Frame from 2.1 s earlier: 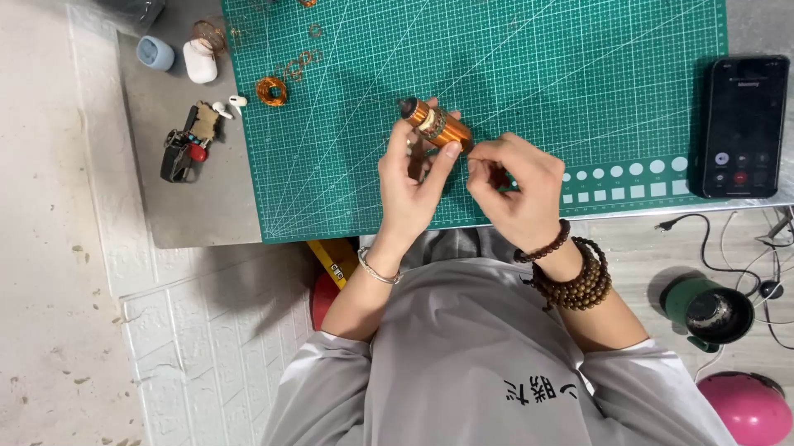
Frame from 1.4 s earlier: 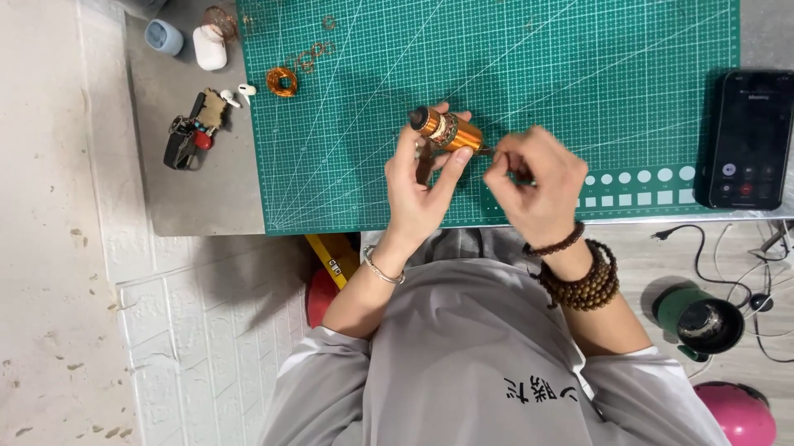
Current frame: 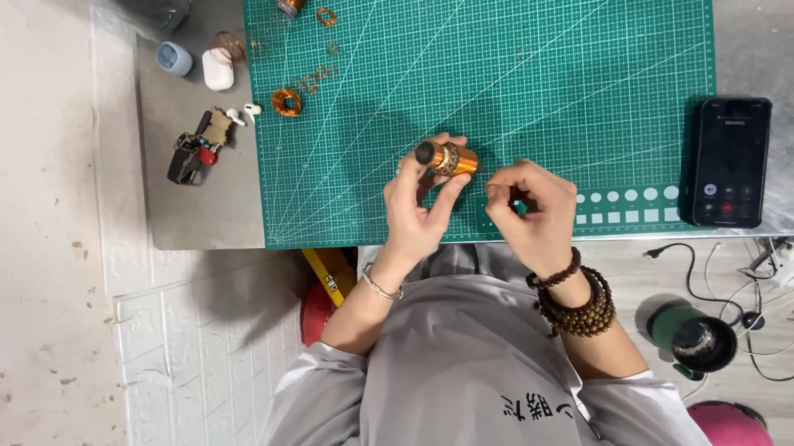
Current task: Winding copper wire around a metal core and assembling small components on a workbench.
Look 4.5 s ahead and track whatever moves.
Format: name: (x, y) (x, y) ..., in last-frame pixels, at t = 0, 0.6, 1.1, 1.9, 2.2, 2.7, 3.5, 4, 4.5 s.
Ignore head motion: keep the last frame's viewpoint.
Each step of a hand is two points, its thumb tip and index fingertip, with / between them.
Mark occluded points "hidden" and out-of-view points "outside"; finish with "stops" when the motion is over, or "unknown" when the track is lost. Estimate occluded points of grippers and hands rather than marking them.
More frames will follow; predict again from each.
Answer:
copper-wound metal rotor: (452, 159) (459, 166) (457, 170) (456, 164) (447, 153) (442, 151) (456, 88) (447, 102) (438, 116)
left hand: (463, 174)/(447, 139) (472, 179)/(455, 147) (469, 184)/(451, 151) (468, 181)/(454, 145) (451, 170)/(446, 127) (457, 173)/(448, 133) (480, 75)/(474, 49) (501, 51)/(502, 59) (419, 41)/(420, 45)
right hand: (496, 179)/(487, 189) (487, 177)/(483, 185) (491, 175)/(486, 186) (486, 185)/(481, 190) (510, 164)/(504, 169) (558, 72)/(559, 77) (521, 43)/(521, 54) (518, 52)/(519, 67) (556, 38)/(547, 49)

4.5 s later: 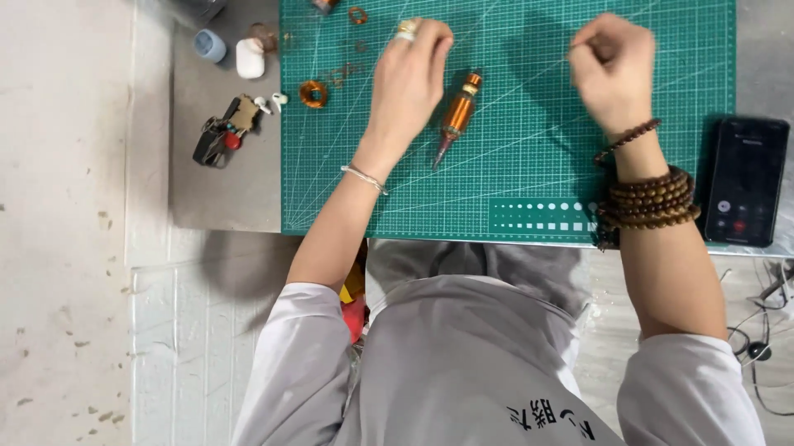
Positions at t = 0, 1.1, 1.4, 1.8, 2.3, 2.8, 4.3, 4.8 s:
left hand: (447, 40)/(448, 43) (388, 52)/(398, 38) (387, 52)/(394, 34) (472, 30)/(494, 7) (472, 9)/(487, 7) (321, 24)/(322, 43) (361, 64)/(356, 71) (353, 32)/(352, 24)
right hand: (580, 47)/(570, 57) (645, 16)/(615, 15) (704, 15)/(679, 22) (560, 80)/(558, 68) (558, 85)/(559, 69) (549, 77)/(548, 66) (519, 41)/(512, 32) (482, 105)/(471, 89)

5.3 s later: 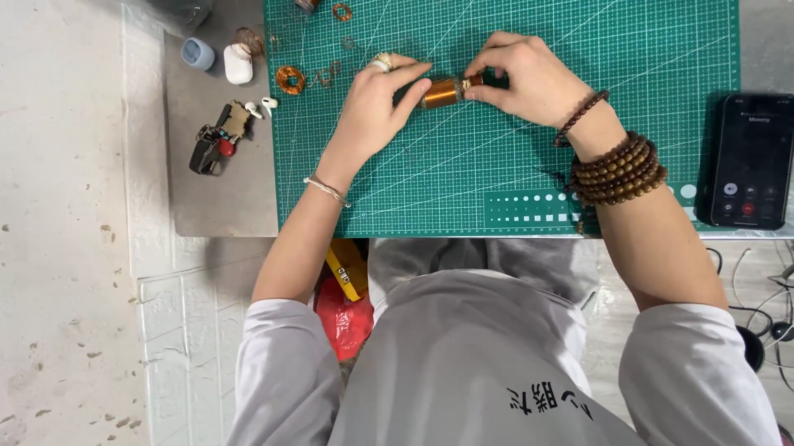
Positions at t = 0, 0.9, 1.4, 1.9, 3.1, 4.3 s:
copper-wound metal rotor: (442, 92) (443, 102) (446, 110) (446, 112) (451, 124) (453, 118)
left hand: (427, 82)/(429, 62) (429, 105)/(438, 84) (432, 110)/(441, 93) (433, 116)/(441, 97) (443, 133)/(450, 114) (447, 130)/(450, 108)
right hand: (468, 93)/(467, 77) (470, 107)/(471, 87) (473, 117)/(473, 96) (476, 120)/(473, 97) (475, 133)/(474, 110) (479, 122)/(477, 102)

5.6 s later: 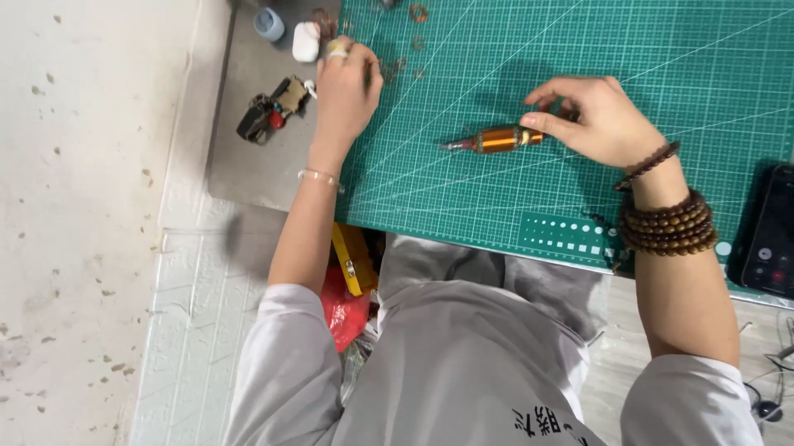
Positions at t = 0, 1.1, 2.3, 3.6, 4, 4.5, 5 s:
small thin copper wire loop: hidden (542, 88) (539, 85) (541, 102) (523, 75) (531, 80) (529, 85)
left hand: (372, 67)/(371, 67) (530, 98)/(538, 95) (528, 95)/(530, 87) (535, 107)/(537, 102) (514, 86)/(512, 85) (523, 94)/(524, 86) (525, 95)/(526, 73)
right hand: (525, 121)/(525, 106) (543, 88)/(539, 101) (544, 93)/(546, 91) (544, 102)/(544, 101) (545, 86)/(542, 87) (535, 84)/(536, 89) (530, 91)/(534, 92)

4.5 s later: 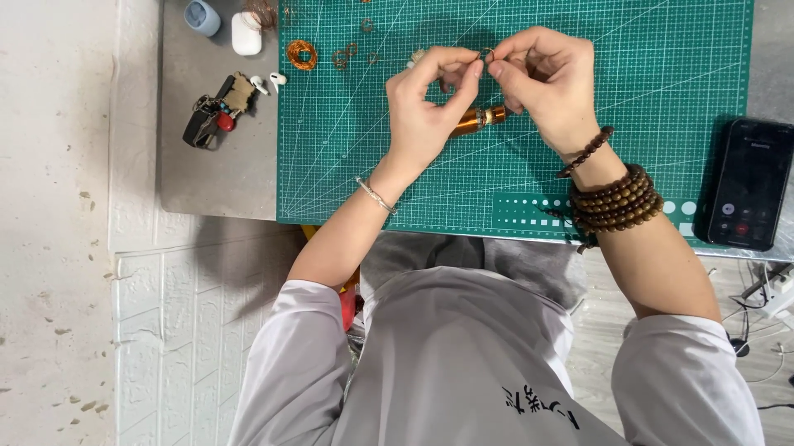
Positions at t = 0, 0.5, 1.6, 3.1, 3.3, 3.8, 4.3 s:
small thin copper wire loop: (485, 55) (484, 60) (481, 66) (481, 80) (485, 76) (489, 73) (485, 69)
left hand: (479, 69)/(478, 61) (481, 71)/(479, 47) (473, 71)/(479, 61) (477, 82)/(471, 90) (480, 84)/(483, 84) (479, 84)/(487, 72) (480, 78)/(483, 63)
right hand: (491, 58)/(491, 63) (486, 65)/(489, 66) (487, 65)/(487, 74) (485, 80)/(485, 84) (492, 73)/(490, 84) (495, 67)/(491, 84) (488, 70)/(488, 73)

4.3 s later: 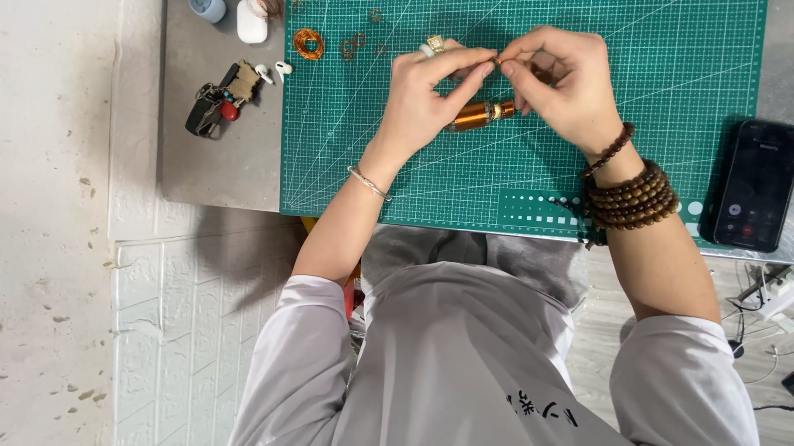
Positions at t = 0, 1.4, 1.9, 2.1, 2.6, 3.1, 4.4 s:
left hand: (492, 69)/(495, 54) (486, 68)/(494, 54) (496, 68)/(497, 55) (494, 68)/(496, 59) (480, 61)/(477, 66) (486, 59)/(492, 52) (484, 54)/(492, 41)
right hand: (500, 61)/(500, 64) (508, 54)/(499, 62) (501, 56)/(496, 64) (500, 60)/(496, 69) (497, 71)/(496, 76) (506, 75)/(498, 81) (502, 50)/(505, 69)

